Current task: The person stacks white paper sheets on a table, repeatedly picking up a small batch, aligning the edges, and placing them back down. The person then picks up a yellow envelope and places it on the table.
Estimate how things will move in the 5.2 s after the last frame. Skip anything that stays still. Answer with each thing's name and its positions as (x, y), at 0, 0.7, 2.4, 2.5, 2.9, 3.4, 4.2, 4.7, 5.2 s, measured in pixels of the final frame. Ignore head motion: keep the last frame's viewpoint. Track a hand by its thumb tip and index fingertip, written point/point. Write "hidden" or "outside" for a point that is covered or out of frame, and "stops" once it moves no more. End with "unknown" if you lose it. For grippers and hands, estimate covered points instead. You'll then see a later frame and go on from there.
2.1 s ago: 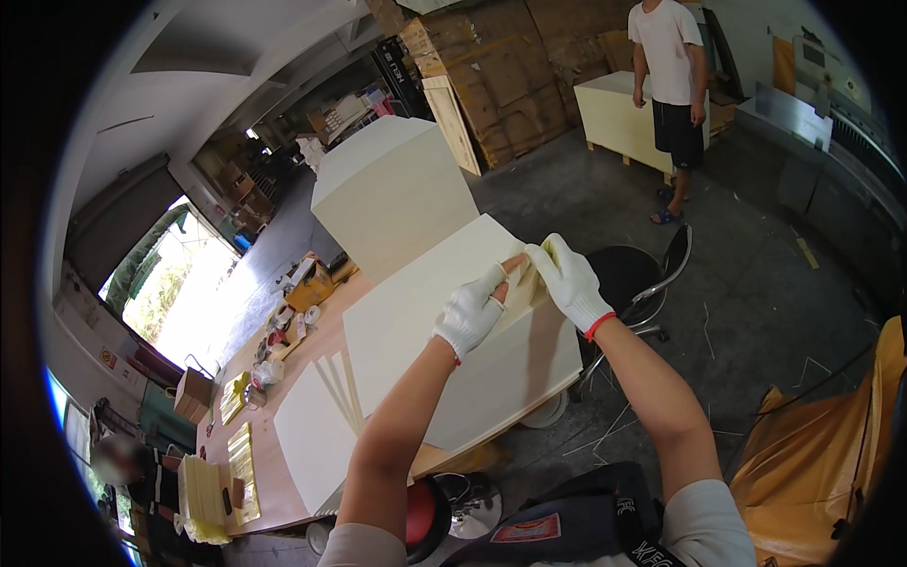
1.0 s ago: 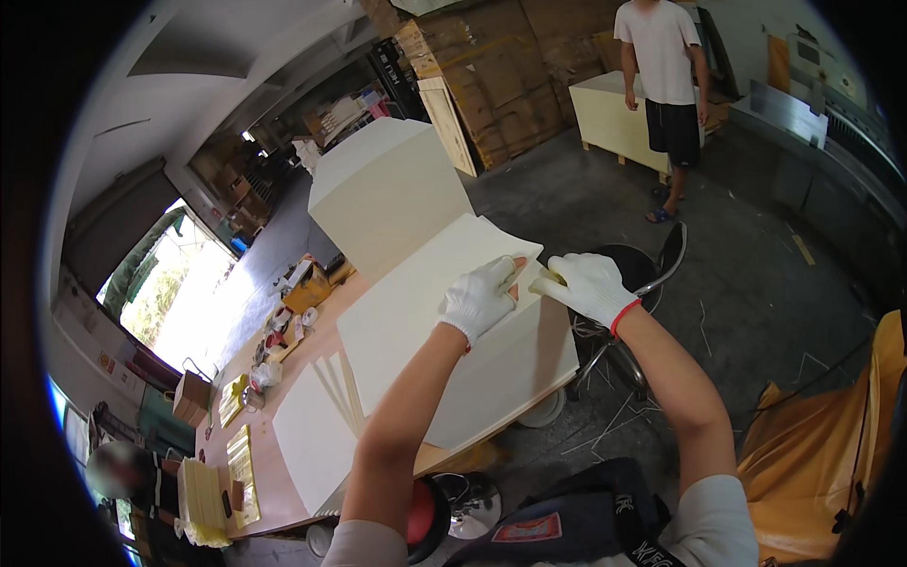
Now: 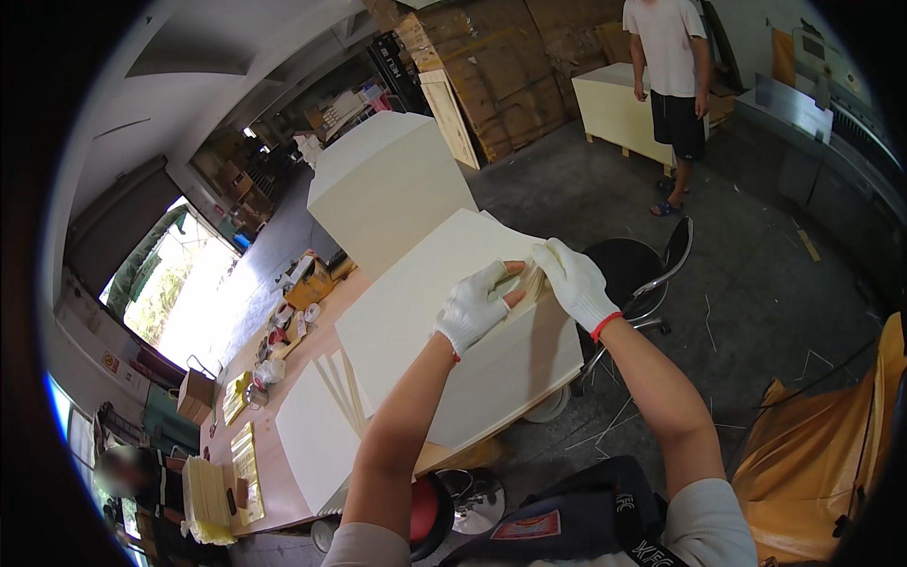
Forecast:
right hand: (537, 248)/(539, 256) (539, 247)/(544, 258) (541, 252)/(549, 266) (541, 252)/(549, 266) (542, 254)/(552, 267) (539, 287)/(563, 279) (542, 249)/(539, 253) stops

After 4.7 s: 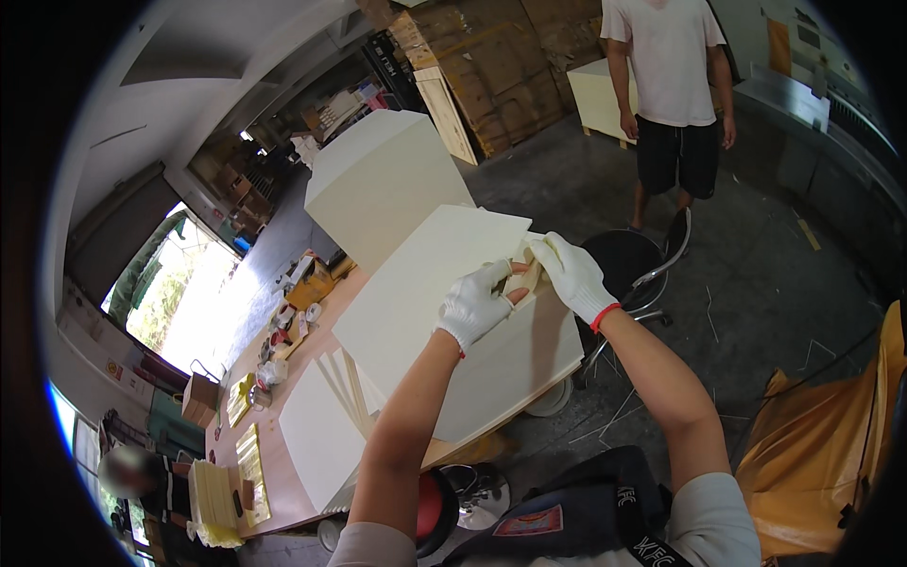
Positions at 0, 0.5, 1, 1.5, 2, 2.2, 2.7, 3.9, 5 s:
first batch of white paper sheets: (419, 293) (420, 292) (419, 293) (422, 295) (421, 293) (422, 293) (433, 297) (297, 413) (317, 425)
left hand: (518, 290)/(519, 269) (516, 286)/(519, 267) (514, 285)/(523, 266) (511, 288)/(528, 271) (524, 298)/(528, 276) (524, 295)/(531, 272) (496, 376)/(495, 355) (328, 468)/(323, 463) (470, 327)/(476, 300)
right hand: (536, 242)/(539, 250) (536, 243)/(541, 250) (537, 240)/(540, 254) (549, 269)/(564, 265) (547, 255)/(558, 266) (549, 254)/(563, 260) (499, 280)/(496, 291) (505, 344)/(491, 353) (548, 270)/(585, 268)

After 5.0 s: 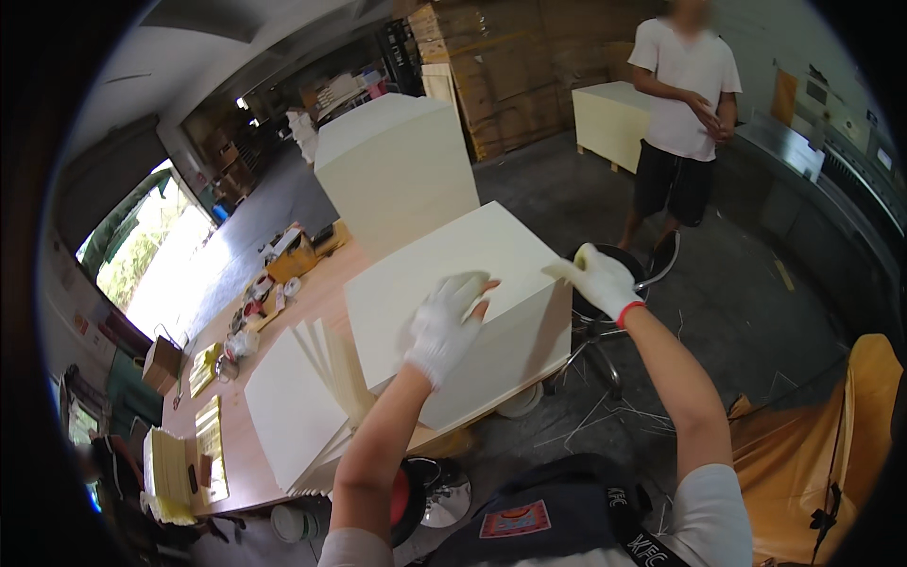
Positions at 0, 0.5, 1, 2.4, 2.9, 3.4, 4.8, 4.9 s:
left hand: (480, 308)/(488, 283) (507, 279)/(515, 264) (524, 283)/(521, 259) (527, 284)/(525, 266) (517, 273)/(523, 259) (528, 285)/(524, 265) stops
right hand: (555, 265)/(585, 269) (531, 244)/(548, 252) (545, 231)/(546, 248) (545, 234)/(548, 249) (543, 235)/(549, 250) (545, 235)/(549, 249) (550, 242)/(549, 255) (549, 243)/(549, 256)

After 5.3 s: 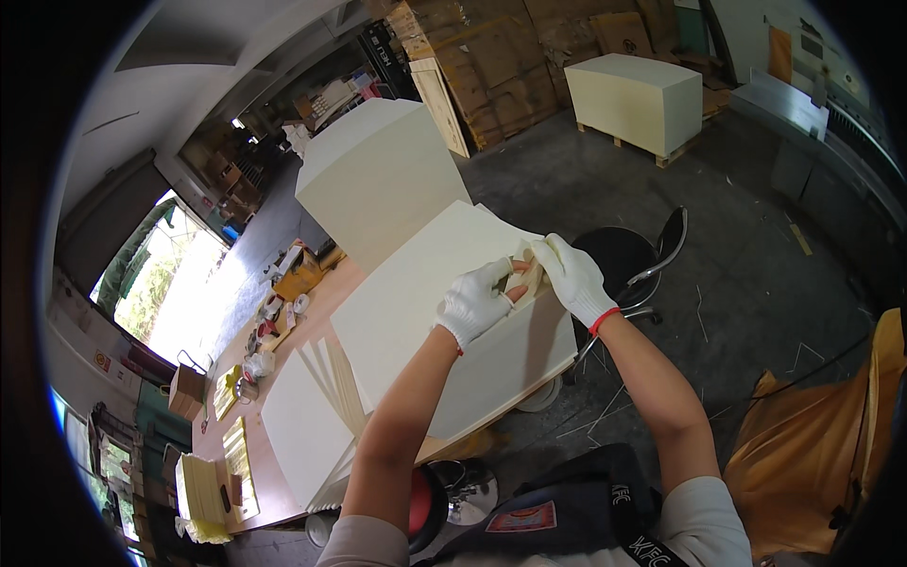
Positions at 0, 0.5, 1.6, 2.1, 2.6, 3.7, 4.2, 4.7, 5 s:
left hand: (518, 290)/(520, 267) (518, 289)/(521, 270) (516, 300)/(527, 270) (515, 278)/(515, 257) (520, 290)/(516, 267) (519, 288)/(521, 272) (515, 285)/(524, 270) (518, 292)/(526, 266) (500, 325)/(498, 309)
right hand: (538, 243)/(542, 254) (538, 244)/(543, 255) (550, 258)/(570, 266) (528, 262)/(540, 255) (539, 244)/(538, 251) (539, 247)/(541, 254) (539, 245)/(543, 256) (543, 240)/(554, 245) (503, 269)/(497, 268)

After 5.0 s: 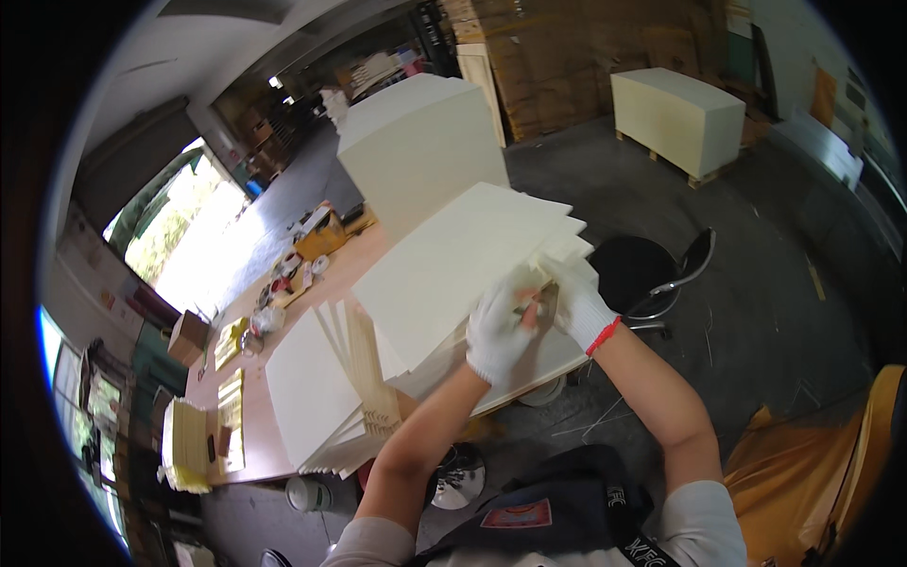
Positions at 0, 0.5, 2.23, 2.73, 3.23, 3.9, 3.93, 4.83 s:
second batch of white paper sheets: (462, 272) (505, 311) (315, 387) (315, 387) (315, 387) (315, 387) (315, 387) (317, 418)
staggered stack of white paper: (339, 397) (339, 397) (339, 397) (339, 397) (339, 397) (339, 397) (339, 397) (327, 429)
left hand: (529, 310)/(531, 294) (429, 386)/(461, 380) (374, 491)/(368, 485) (414, 527)/(415, 520) (353, 561)/(353, 555) (288, 440)/(299, 432) (289, 429)/(300, 422) (299, 365)/(308, 359)
right hand: (539, 257)/(531, 256) (625, 297)/(611, 294) (459, 427)/(454, 437) (436, 409)/(435, 403) (411, 375)/(415, 367) (463, 374)/(474, 365) (465, 375)/(476, 367) (434, 503)/(450, 497)

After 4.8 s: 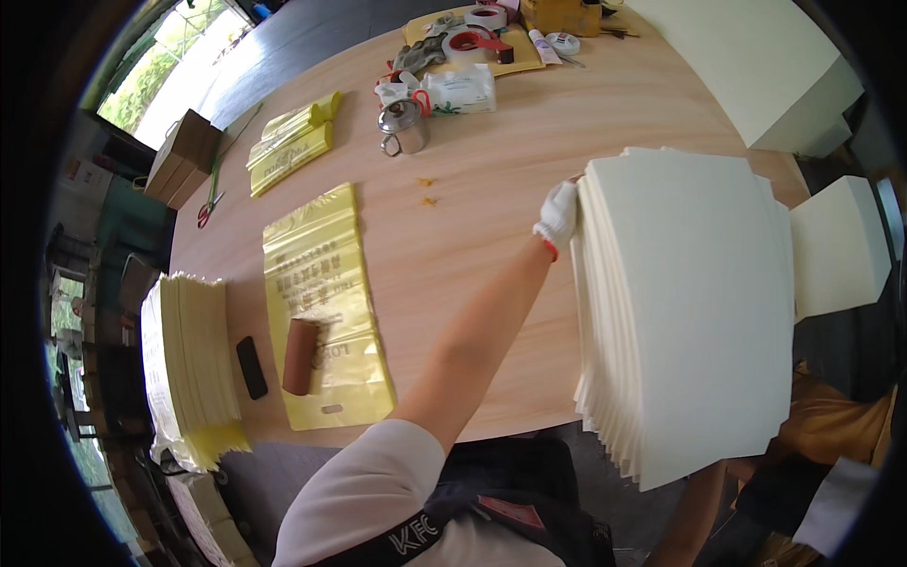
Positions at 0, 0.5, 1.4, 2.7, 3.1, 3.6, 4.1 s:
second batch of white paper sheets: (694, 298) (580, 313) (483, 363) stops
staggered stack of white paper: (676, 312) (571, 325) (541, 330) stops
brown glasses case: (300, 356) (300, 356) (300, 356) (300, 356) (313, 341) (320, 368) (316, 361)
thin-framed eyeglasses: hidden hidden hidden (333, 404) (334, 351) (331, 356) (318, 366)
left hand: (573, 184)/(591, 177) (439, 207)/(462, 208) unknown
right hand: (743, 398)/(738, 388) (699, 408)/(693, 396) outside (312, 398)/(318, 361) (338, 367)/(345, 352) (315, 378)/(331, 344) (297, 386)/(326, 344)

